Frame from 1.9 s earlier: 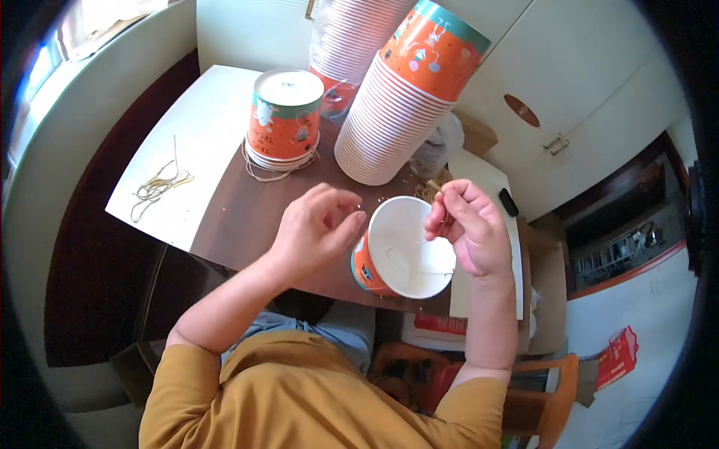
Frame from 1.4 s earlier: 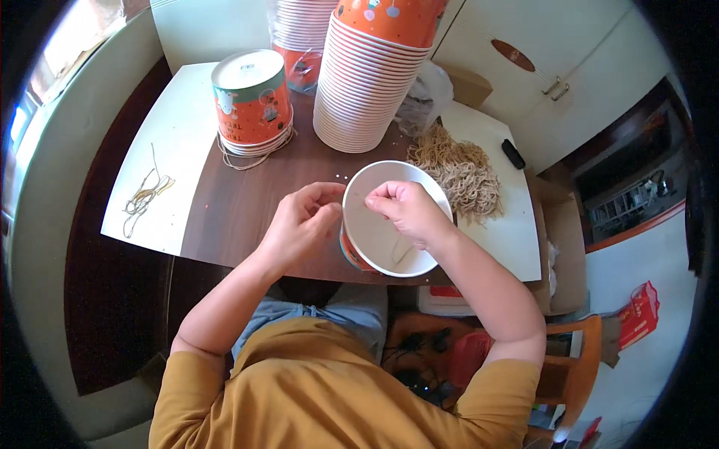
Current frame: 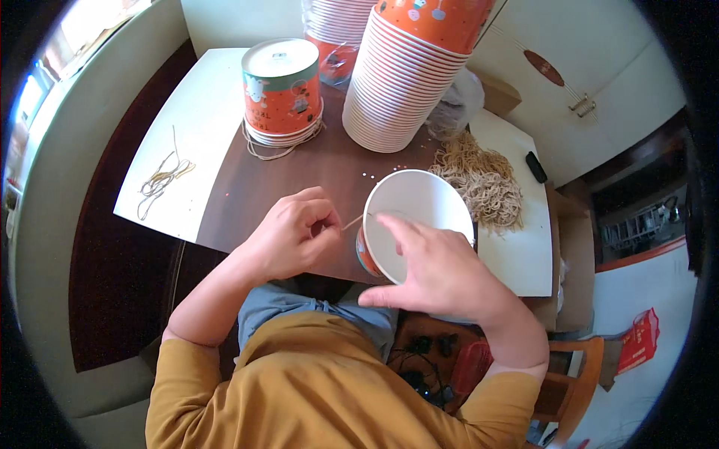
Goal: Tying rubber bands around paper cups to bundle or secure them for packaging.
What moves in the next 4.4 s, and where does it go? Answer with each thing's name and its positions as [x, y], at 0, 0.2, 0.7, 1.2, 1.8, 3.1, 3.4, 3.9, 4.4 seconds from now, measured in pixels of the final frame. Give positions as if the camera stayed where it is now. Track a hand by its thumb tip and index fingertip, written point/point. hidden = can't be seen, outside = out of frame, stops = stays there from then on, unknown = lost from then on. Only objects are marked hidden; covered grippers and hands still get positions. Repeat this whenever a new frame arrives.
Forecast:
orange and teal paper bucket: [413, 228] [406, 222] [383, 217] [391, 221] [378, 222] [314, 183] [314, 184] [309, 184] [305, 185]
piece of beige twine: [368, 216] [359, 237] [352, 237] [349, 235] [357, 246] [312, 196] [317, 197] [309, 198] [304, 196]
left hand: [333, 233]/[330, 230] [337, 246]/[337, 250] [352, 257]/[357, 249] [341, 244]/[340, 245] [327, 262]/[330, 255] [316, 255]/[315, 243] [317, 256]/[316, 246] [295, 250]/[295, 250] [298, 256]/[293, 253]
right hand: [370, 290]/[387, 214] [389, 289]/[389, 257] [357, 222]/[364, 212] [357, 258]/[355, 242] [343, 281]/[347, 277] [335, 243]/[323, 240] [336, 246]/[326, 245] [344, 238]/[330, 235] [335, 251]/[340, 236]

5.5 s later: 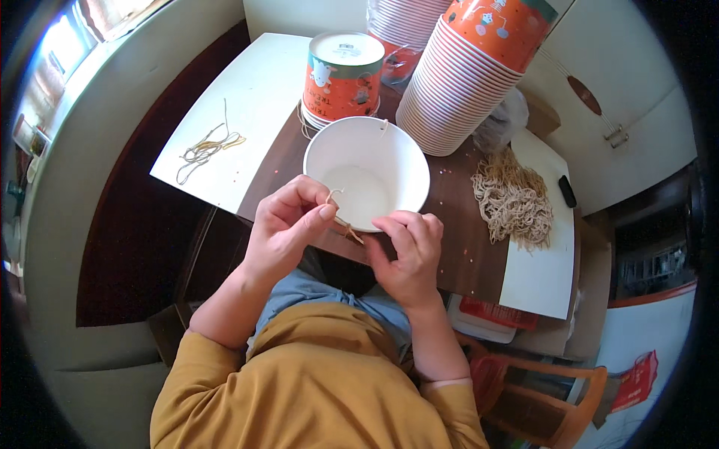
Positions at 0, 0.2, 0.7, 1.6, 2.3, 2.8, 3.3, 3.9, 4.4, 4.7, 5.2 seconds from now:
orange and teal paper bucket: [365, 176] [375, 177] [393, 206] [344, 35] [352, 69] stops
orange and teal paper bucket: [498, 28] [498, 28] [498, 28] [498, 28] [498, 19] outside [436, 148] [370, 170] stops
piece of beige twine: [334, 193] [328, 188] [303, 198] [328, 92] [328, 116] stops
piece of beige twine: hidden hidden hidden hidden hidden hidden hidden hidden [537, 187] [574, 164] [576, 105]
left hand: [328, 206]/[327, 206] [312, 194]/[316, 197] [298, 189]/[303, 198] [334, 68]/[292, 10] [397, 225]/[444, 224] outside [421, 365]/[449, 358] [373, 261]/[399, 239] outside/[559, 436] [463, 381]/[507, 374] [485, 215]/[486, 176]
right hand: [371, 239]/[379, 217] [392, 235]/[398, 226] [426, 185]/[446, 150] [368, 49]/[376, 30] [516, 12]/outside unknown

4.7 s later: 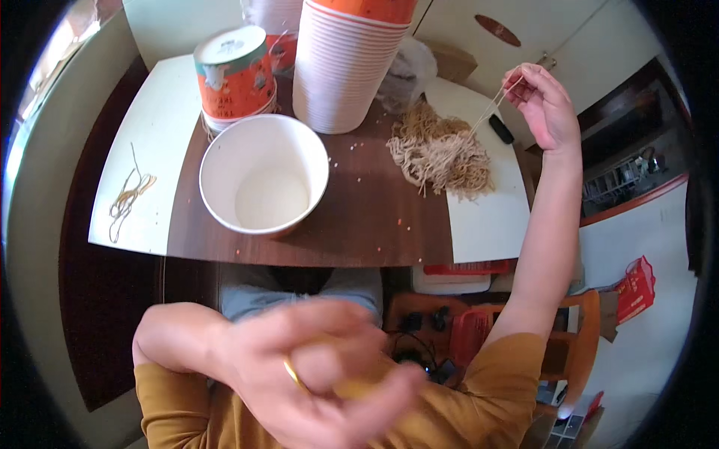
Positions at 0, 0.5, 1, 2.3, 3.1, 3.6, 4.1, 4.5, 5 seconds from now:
orange and teal paper bucket: [264, 176] [264, 176] [264, 176] [264, 176] [264, 176] [267, 180] [272, 185] [278, 190] [282, 193]
piece of beige twine: [494, 103] [467, 36] [460, 88] [305, 226] [314, 190] [296, 176] [300, 184] [305, 191] [305, 196]
left hand: [400, 379]/[438, 373] [394, 185]/[385, 144] [388, 224]/[389, 179] [288, 224]/[299, 218] [212, 146]/[217, 142] [232, 150]/[240, 143] [232, 160]/[242, 150] [232, 169]/[242, 161] [235, 173]/[244, 165]
right hand: [526, 71]/[515, 70] [500, 18]/[480, 28] [497, 67]/[474, 79] [297, 216]/[282, 193] [253, 151]/[256, 158] [252, 145]/[257, 156] [248, 150]/[252, 161] [248, 160]/[252, 171] [247, 162]/[252, 174]

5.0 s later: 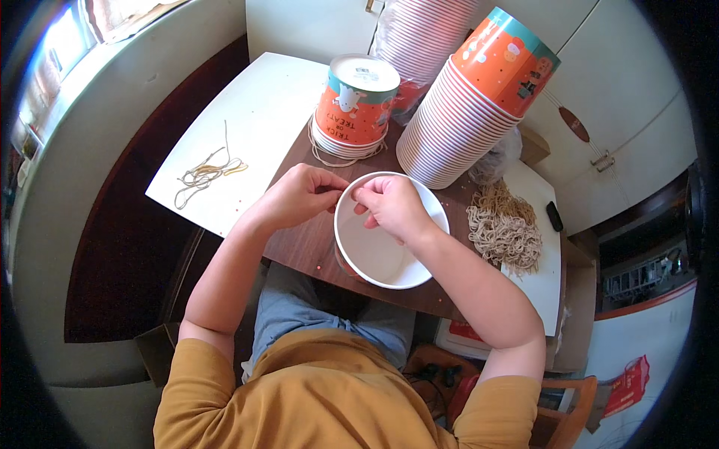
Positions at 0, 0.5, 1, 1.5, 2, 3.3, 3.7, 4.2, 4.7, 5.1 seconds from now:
orange and teal paper bucket: [390, 231] [392, 234] [392, 219] [402, 214] [401, 211] [381, 181] [381, 181] [381, 176] [376, 177] [375, 179]
piece of beige twine: [399, 238] [363, 203] [349, 221] [345, 220] [344, 231] [380, 259] [374, 249] [381, 275] [356, 277] [346, 269]
left hand: [342, 197]/[349, 192] [337, 200]/[337, 198] [322, 220]/[328, 222] [329, 226]/[328, 211] [314, 251]/[311, 249] [373, 248]/[373, 247] [373, 236]/[377, 238] [375, 231]/[373, 232] [362, 227]/[360, 221] [361, 228]/[361, 227]
right hand: [353, 190]/[353, 202] [365, 206]/[364, 206] [398, 278]/[401, 260] [396, 266]/[405, 263] [406, 264]/[413, 262] [379, 260]/[370, 248] [375, 263]/[379, 257] [401, 255]/[402, 249] [391, 229]/[389, 217] [381, 253]/[376, 252]

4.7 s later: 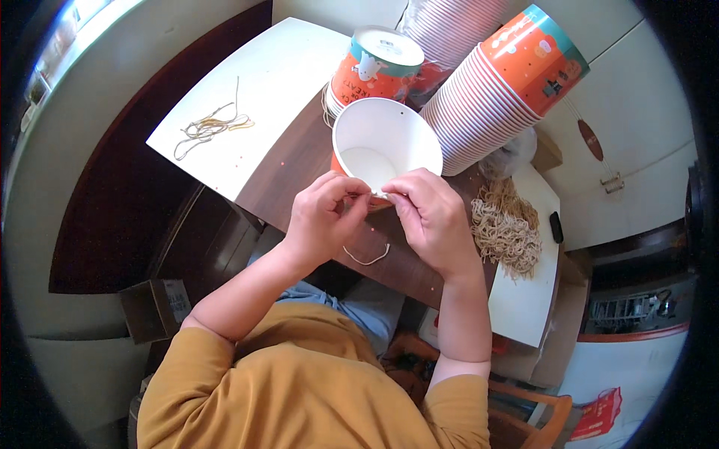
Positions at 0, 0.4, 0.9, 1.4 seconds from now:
piece of beige twine: [351, 249] [341, 239] [346, 247] [340, 239]
left hand: [364, 198]/[363, 191] [362, 198]/[363, 199] [356, 198]/[353, 189] [350, 193]/[355, 184]
right hand: [394, 203]/[394, 190] [379, 229]/[374, 227] [376, 200]/[379, 191] [373, 192]/[372, 187]

